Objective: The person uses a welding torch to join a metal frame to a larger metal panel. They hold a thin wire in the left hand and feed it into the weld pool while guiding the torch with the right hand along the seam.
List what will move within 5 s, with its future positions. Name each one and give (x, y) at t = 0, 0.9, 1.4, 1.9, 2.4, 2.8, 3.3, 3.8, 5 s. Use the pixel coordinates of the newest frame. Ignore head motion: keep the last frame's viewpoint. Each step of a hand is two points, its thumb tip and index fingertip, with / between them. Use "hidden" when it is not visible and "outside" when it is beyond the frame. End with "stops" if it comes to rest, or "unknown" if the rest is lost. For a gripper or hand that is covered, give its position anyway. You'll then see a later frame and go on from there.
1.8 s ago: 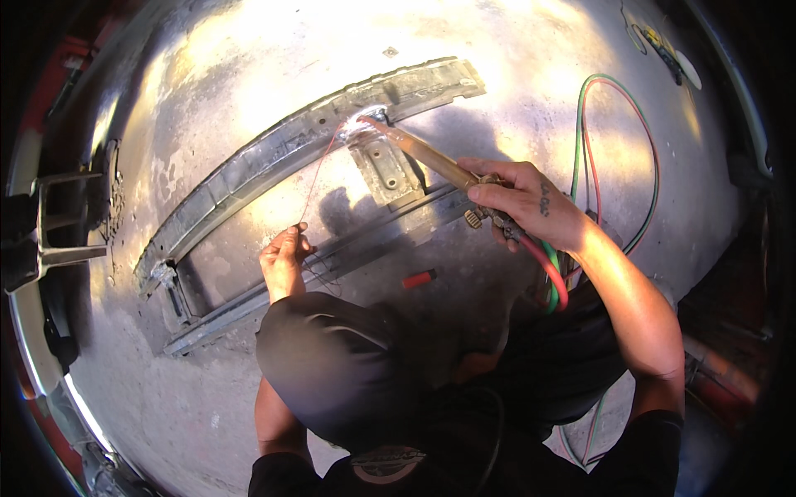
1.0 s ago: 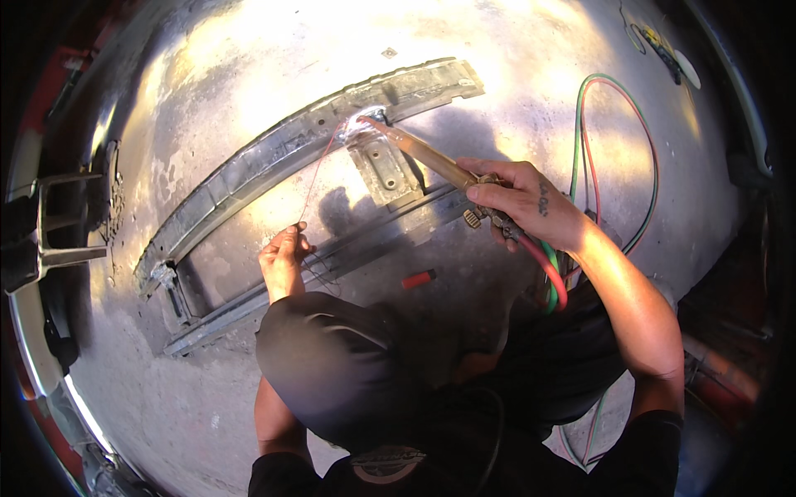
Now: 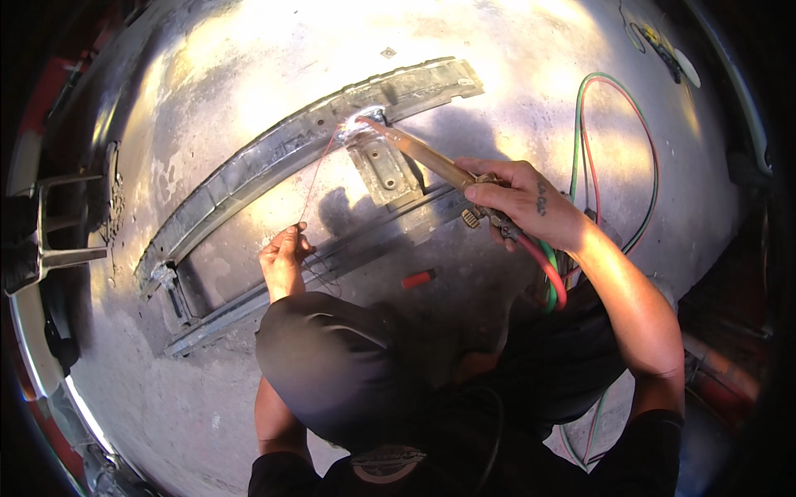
brass gas welding torch: (445, 168) (445, 169) (444, 169) (444, 168) (445, 167) (445, 166) (453, 153) (450, 157) (449, 159)
left hand: (291, 227)/(303, 226) (291, 226)/(304, 226) (291, 226)/(304, 226) (290, 226)/(303, 225) (289, 226)/(302, 228) (287, 223)/(294, 227) (289, 219)/(294, 224) (308, 232)/(310, 233) (306, 229)/(308, 233)

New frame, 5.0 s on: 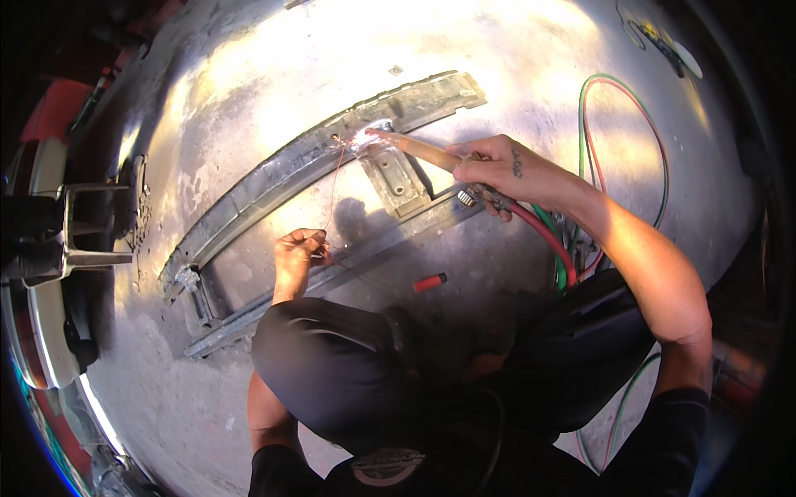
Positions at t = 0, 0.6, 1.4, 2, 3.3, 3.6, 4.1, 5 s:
right hand: (456, 175)/(449, 158) (458, 174)/(451, 159) (463, 171)/(453, 175) (461, 170)/(456, 157) stops

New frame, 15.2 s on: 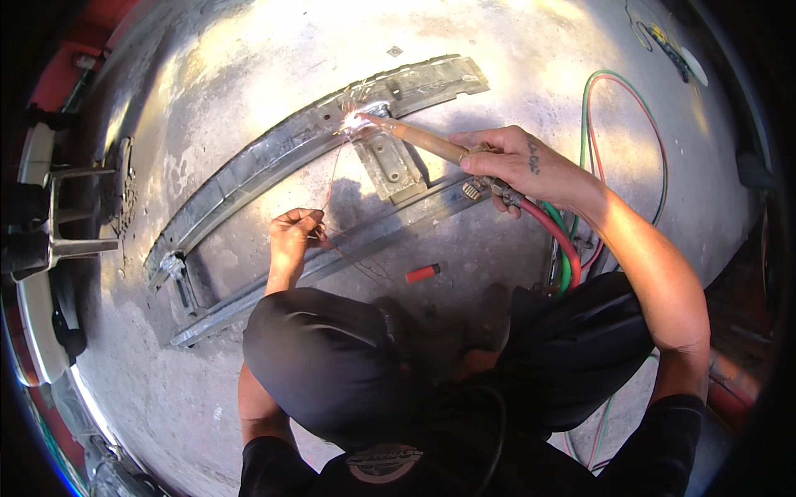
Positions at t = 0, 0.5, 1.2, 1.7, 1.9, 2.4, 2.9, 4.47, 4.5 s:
thin copper-colored filler wire: (328, 199) (327, 198) (328, 196) (249, 181) (362, 331) (281, 211) (266, 184) (295, 181) (295, 181)
left hand: (319, 213)/(320, 217) (317, 212)/(321, 215) (318, 210)/(321, 215) (243, 220)/(237, 211) (317, 377)/(325, 368) (270, 187)/(255, 177) (258, 186)/(261, 194) (280, 188)/(288, 191) (281, 188)/(288, 190)

